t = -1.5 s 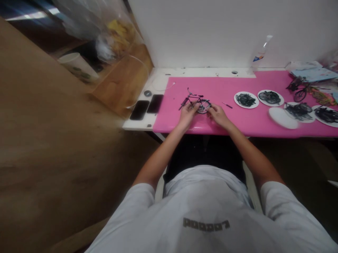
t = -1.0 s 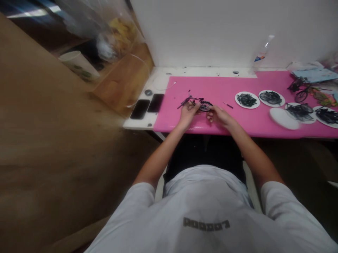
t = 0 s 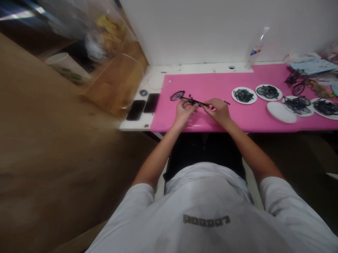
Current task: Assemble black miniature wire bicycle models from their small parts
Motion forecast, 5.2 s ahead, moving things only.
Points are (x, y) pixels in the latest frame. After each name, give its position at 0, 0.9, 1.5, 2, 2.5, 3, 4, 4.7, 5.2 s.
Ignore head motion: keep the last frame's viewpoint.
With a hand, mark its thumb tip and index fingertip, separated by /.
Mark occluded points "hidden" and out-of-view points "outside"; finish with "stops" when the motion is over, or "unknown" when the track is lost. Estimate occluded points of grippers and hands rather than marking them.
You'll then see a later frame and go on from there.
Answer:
black miniature spoked wheel: (204, 105) (202, 106) (202, 107) (202, 106) (202, 106) (203, 106) (203, 106) (209, 100) (209, 101)
left hand: (200, 103)/(192, 102) (196, 101)/(190, 104) (196, 102)/(191, 104) (198, 104)/(192, 104) (198, 105)/(193, 105) (202, 109)/(193, 104) (199, 109)/(191, 104) (188, 104)/(187, 104) (183, 102)/(181, 106)
right hand: (203, 106)/(202, 106) (201, 107)/(200, 107) (203, 108)/(203, 108) (203, 108)/(202, 108) (203, 108)/(202, 107) (204, 107)/(203, 106) (205, 108)/(203, 106) (210, 99)/(213, 98) (210, 99)/(212, 99)

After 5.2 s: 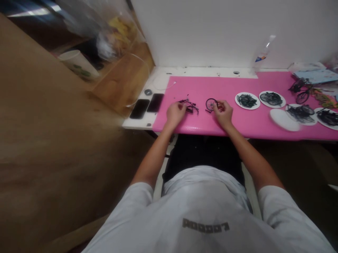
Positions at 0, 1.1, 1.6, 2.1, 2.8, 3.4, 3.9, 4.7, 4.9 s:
black miniature spoked wheel: (212, 105) (211, 105) (211, 105) (212, 104) (206, 104) stops
left hand: (186, 104)/(184, 108) (173, 98)/(173, 95) (176, 92)/(175, 99) (172, 98)/(173, 99) (197, 99)/(195, 100) (205, 105)/(206, 106) (206, 108)/(205, 107) (206, 105)/(202, 104) (205, 105)/(198, 99)
right hand: (213, 103)/(215, 102) (212, 104)/(214, 102) (213, 103)/(215, 102) (214, 101)/(216, 102) (208, 103)/(210, 102) (208, 103)/(209, 102) (207, 104)/(210, 103) stops

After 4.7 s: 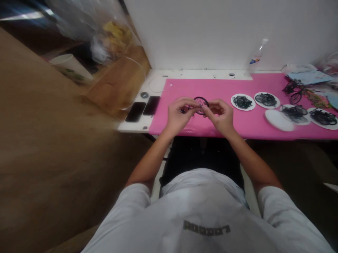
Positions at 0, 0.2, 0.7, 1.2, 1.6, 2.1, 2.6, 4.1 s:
black miniature spoked wheel: (201, 105) (200, 105) (199, 106) (199, 106) (199, 105) (198, 106) (197, 109) (206, 112)
left hand: (201, 107)/(198, 107) (201, 107)/(193, 102) (199, 109)/(199, 103) (199, 109)/(200, 104) (201, 108)/(201, 101) (200, 109)/(200, 105) (191, 112)/(197, 109) (182, 113)/(186, 108)
right hand: (202, 108)/(205, 106) (202, 108)/(204, 106) (201, 110)/(201, 107) (202, 110)/(202, 107) (201, 109)/(203, 108) (201, 111)/(202, 108) (199, 114)/(197, 112) (204, 114)/(206, 106)

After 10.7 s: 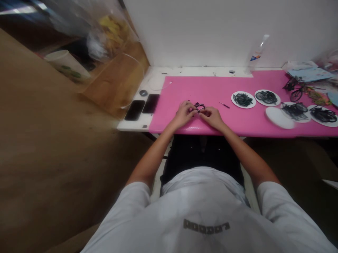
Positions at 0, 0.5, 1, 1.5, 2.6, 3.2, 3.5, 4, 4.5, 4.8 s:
black miniature bicycle frame with front wheel: (194, 107) (194, 106) (194, 107) (194, 106) (194, 104) (197, 94) (195, 95) (193, 98) (186, 95) (184, 94)
left hand: (196, 111)/(196, 110) (196, 110)/(195, 111) (196, 110)/(195, 110) (195, 108)/(196, 110) (195, 109)/(197, 109) (186, 98)/(181, 92) (193, 102)/(190, 100) (196, 105)/(194, 100) (190, 101)/(187, 97) (189, 100)/(186, 96)
right hand: (199, 114)/(198, 113) (198, 114)/(198, 113) (197, 114)/(198, 113) (198, 112)/(198, 110) (199, 109)/(201, 109) (208, 101)/(208, 101) (207, 102)/(207, 102) (205, 104)/(205, 103) (201, 117)/(202, 110) (202, 116)/(203, 111)

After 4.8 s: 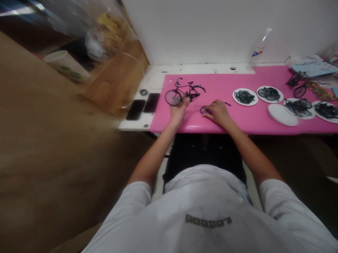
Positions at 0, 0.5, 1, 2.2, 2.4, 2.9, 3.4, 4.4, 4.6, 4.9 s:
black miniature bicycle frame with front wheel: (185, 92) (186, 92) (185, 92) (191, 96) (192, 96) (190, 95) (191, 95) stops
black miniature spoked wheel: (206, 110) (208, 108) (210, 100) (205, 102) (204, 103) (202, 105) (205, 103) (206, 101) stops
left hand: (190, 98)/(187, 95) (190, 99)/(188, 95) (190, 99)/(188, 95) (195, 101)/(193, 99) (195, 102)/(193, 99) (194, 101)/(192, 99) (195, 101)/(193, 100) (198, 102)/(193, 103) stops
right hand: (203, 114)/(205, 110) (208, 108)/(207, 107) (208, 100)/(208, 99) (204, 102)/(207, 100) (204, 101)/(206, 100) (201, 103)/(205, 101) (204, 101)/(208, 100) (206, 101)/(213, 97) stops

